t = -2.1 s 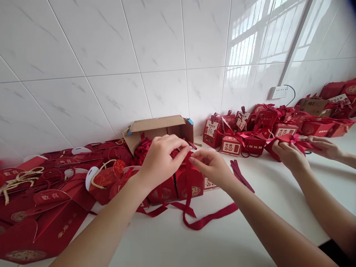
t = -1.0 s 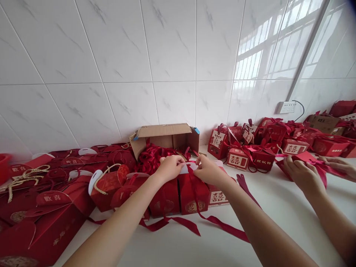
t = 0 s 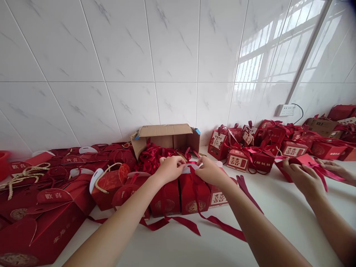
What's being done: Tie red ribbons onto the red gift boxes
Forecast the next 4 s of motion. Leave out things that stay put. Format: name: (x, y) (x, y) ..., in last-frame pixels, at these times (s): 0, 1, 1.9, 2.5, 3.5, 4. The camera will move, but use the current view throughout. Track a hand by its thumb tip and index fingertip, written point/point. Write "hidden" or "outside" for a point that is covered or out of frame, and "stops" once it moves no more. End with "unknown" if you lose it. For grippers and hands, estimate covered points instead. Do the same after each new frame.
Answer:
left hand: (186, 164)/(187, 167) (194, 168)/(191, 171) (193, 166)/(191, 168) (190, 169)/(192, 172) (189, 167)/(189, 155) (191, 167)/(189, 148)
right hand: (198, 173)/(197, 167) (198, 175)/(198, 169) (199, 176)/(198, 168) (200, 171)/(198, 169) (193, 167)/(188, 162) (193, 145)/(192, 138)

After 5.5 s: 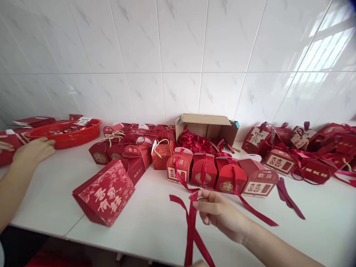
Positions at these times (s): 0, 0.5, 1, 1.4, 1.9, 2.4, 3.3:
red satin ribbon: (191, 226) (267, 231) (298, 215) (296, 220) (296, 218) (297, 218) (292, 210)
right hand: (193, 205)/(196, 204) (281, 182)/(280, 177) (325, 156)/(333, 146) (277, 169)/(286, 170) (273, 167)/(284, 168) (273, 165)/(285, 168) (277, 157)/(276, 159)

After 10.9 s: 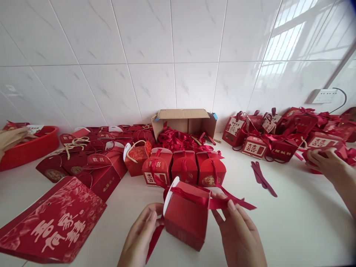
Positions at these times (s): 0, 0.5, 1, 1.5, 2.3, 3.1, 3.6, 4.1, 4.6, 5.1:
red gift box with double-happiness label: (187, 215) (200, 225) (200, 225) (199, 226) outside outside outside (207, 260) (202, 225) (203, 228)
red satin ribbon: (190, 197) (194, 208) (196, 206) (195, 204) (201, 225) (204, 232) (199, 186) (199, 179) (200, 209) (200, 209)
left hand: (157, 208)/(166, 203) (159, 214)/(149, 197) (139, 209)/(146, 196) (141, 217)/(147, 208) (172, 153)/(176, 147) (200, 168)/(185, 162) (193, 167)/(193, 153) (171, 177)/(170, 156) (134, 213)/(139, 204) (180, 213)/(175, 204)
right hand: (232, 203)/(225, 200) (248, 199)/(242, 199) (253, 198)/(247, 196) (241, 205)/(241, 206) (242, 156)/(234, 169) (222, 158)/(209, 153) (227, 180)/(199, 190) (248, 175)/(239, 177) (281, 212)/(284, 220) (230, 206)/(225, 206)

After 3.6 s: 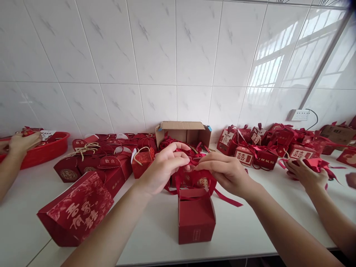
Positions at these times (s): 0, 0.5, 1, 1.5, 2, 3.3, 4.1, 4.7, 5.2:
red gift box with double-happiness label: (196, 217) (196, 216) (196, 214) (197, 213) (196, 212) (196, 220) (201, 220) (197, 214) (243, 197)
red satin ribbon: (193, 171) (193, 169) (195, 203) (194, 200) (195, 203) (194, 208) (197, 200) (198, 204) (247, 181)
left hand: (189, 159)/(190, 151) (175, 166)/(175, 152) (142, 203)/(147, 196) (179, 201)/(176, 195) (182, 198)/(173, 210) (180, 207)/(184, 220) (192, 200)/(201, 203) (169, 196)/(174, 199) (187, 205)/(199, 193)
right hand: (210, 167)/(193, 172) (225, 167)/(220, 169) (259, 205)/(262, 213) (217, 196)/(214, 198) (209, 199)/(220, 211) (223, 202)/(232, 207) (200, 209)/(202, 206) (219, 207)/(222, 208) (248, 164)/(256, 168)

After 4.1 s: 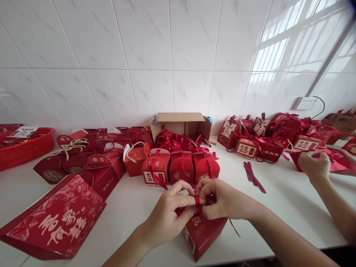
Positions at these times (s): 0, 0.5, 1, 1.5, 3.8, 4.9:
red gift box with double-happiness label: (205, 228) (200, 220) (249, 196) (292, 166) stops
red gift box with round gold emblem: (206, 167) (206, 167) (206, 167) (206, 167) (191, 216) (191, 231)
red satin ribbon: (210, 166) (210, 166) (210, 166) (210, 166) (186, 204) (191, 209)
red satin ribbon: (199, 202) (200, 206) (251, 176) (301, 158) stops
left hand: (194, 206)/(204, 208) (166, 201)/(173, 204) (188, 211)/(201, 198) (173, 214)/(180, 194) (101, 226)/(102, 233) (165, 144)/(167, 141)
right hand: (204, 217)/(205, 214) (225, 211)/(228, 213) (257, 161)/(265, 164) (264, 152)/(263, 154) (227, 198)/(230, 198) (220, 149)/(217, 151)

